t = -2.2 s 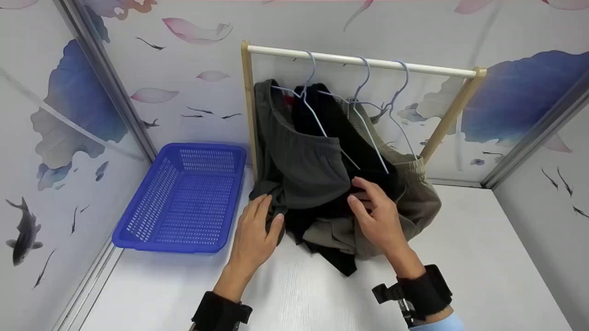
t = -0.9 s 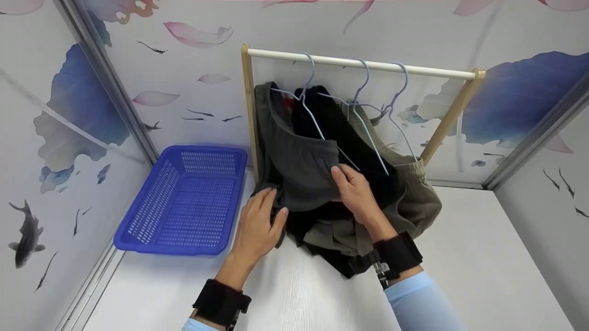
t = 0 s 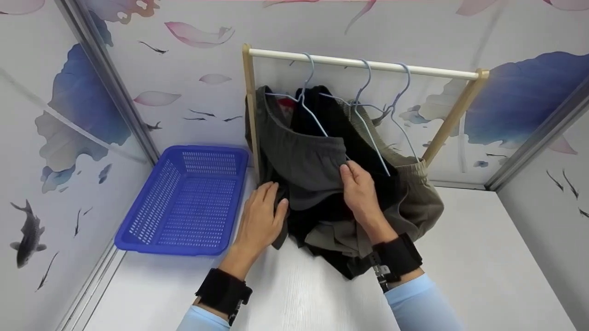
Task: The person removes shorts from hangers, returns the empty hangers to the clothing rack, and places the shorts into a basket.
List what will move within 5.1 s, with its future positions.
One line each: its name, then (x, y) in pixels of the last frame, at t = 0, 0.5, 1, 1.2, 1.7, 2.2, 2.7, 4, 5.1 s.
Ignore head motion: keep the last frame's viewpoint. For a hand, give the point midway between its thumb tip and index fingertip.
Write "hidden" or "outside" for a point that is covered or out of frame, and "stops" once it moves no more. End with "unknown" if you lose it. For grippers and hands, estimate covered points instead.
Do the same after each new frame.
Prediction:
dark gray shorts: (300, 165) (304, 165) (309, 162) (310, 162) (313, 164) (316, 168) (317, 168) (315, 178) (316, 198)
light blue wire hanger: (304, 117) (308, 117) (312, 114) (314, 114) (320, 114) (325, 119) (328, 118) (321, 127) (330, 156)
left hand: (286, 192) (286, 192) (284, 192) (284, 191) (283, 192) (281, 193) (281, 193) (279, 195) (275, 198)
right hand: (346, 172) (354, 173) (358, 170) (361, 169) (364, 168) (369, 176) (373, 176) (368, 183) (376, 210)

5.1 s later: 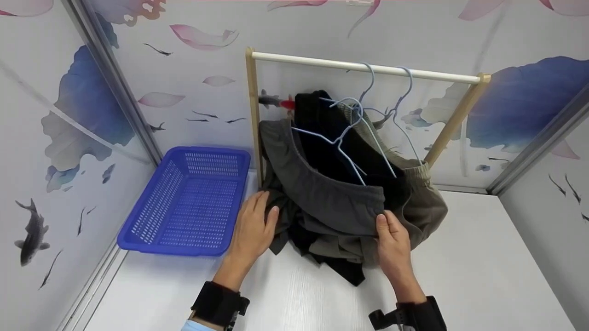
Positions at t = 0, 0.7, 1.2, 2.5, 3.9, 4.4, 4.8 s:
dark gray shorts: (318, 200) (315, 217) (311, 227) (309, 234) (313, 241) (311, 244) (311, 247)
light blue wire hanger: (332, 158) (326, 181) (319, 196) (312, 225) (327, 239) (326, 241) (325, 244)
left hand: (277, 200) (275, 202) (273, 204) (266, 211) (280, 228) (279, 230) (278, 234)
right hand: (378, 213) (379, 231) (377, 240) (379, 259) (373, 253) (366, 252) (366, 252)

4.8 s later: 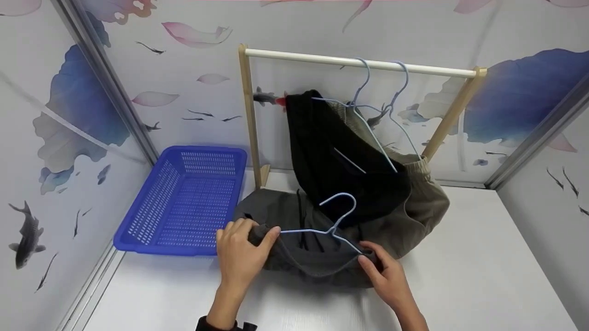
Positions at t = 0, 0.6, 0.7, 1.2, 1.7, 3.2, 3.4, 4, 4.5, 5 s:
left hand: (275, 232) (276, 233) (276, 233) (276, 231) (273, 231) (267, 226) (268, 226) (259, 225) (254, 222) (253, 222)

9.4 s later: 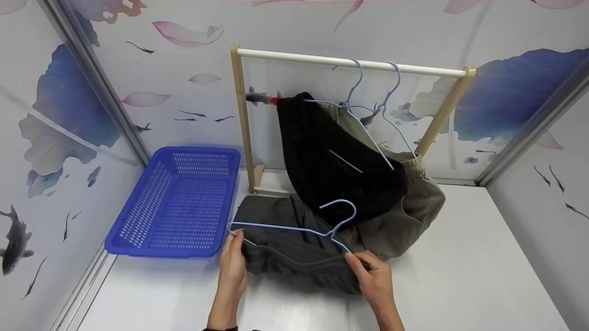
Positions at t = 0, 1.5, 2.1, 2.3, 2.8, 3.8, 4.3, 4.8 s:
light blue wire hanger: (319, 246) (312, 248) (308, 253) (308, 253) (303, 255) (292, 253) stops
left hand: (247, 229) (292, 232) (312, 237) (317, 239) (318, 239) (307, 235) stops
right hand: (350, 256) (346, 256) (343, 258) (344, 258) (344, 258) (351, 262) (359, 256) (365, 253)

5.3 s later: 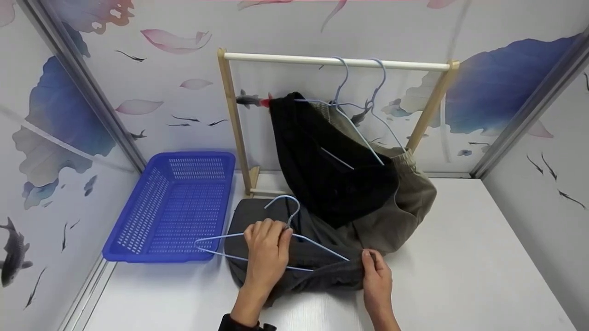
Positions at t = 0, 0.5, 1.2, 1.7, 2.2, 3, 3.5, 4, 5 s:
dark gray shorts: (295, 252) (294, 252) (294, 252) (294, 253) (294, 254) (297, 260) (297, 267) stops
light blue wire hanger: (283, 247) (279, 248) (274, 247) (270, 246) (261, 242) (268, 244) (275, 247) (282, 248) (292, 240)
left hand: (294, 230) (291, 230) (287, 228) (284, 226) (274, 222) (281, 226) (287, 228) (294, 232) (295, 223)

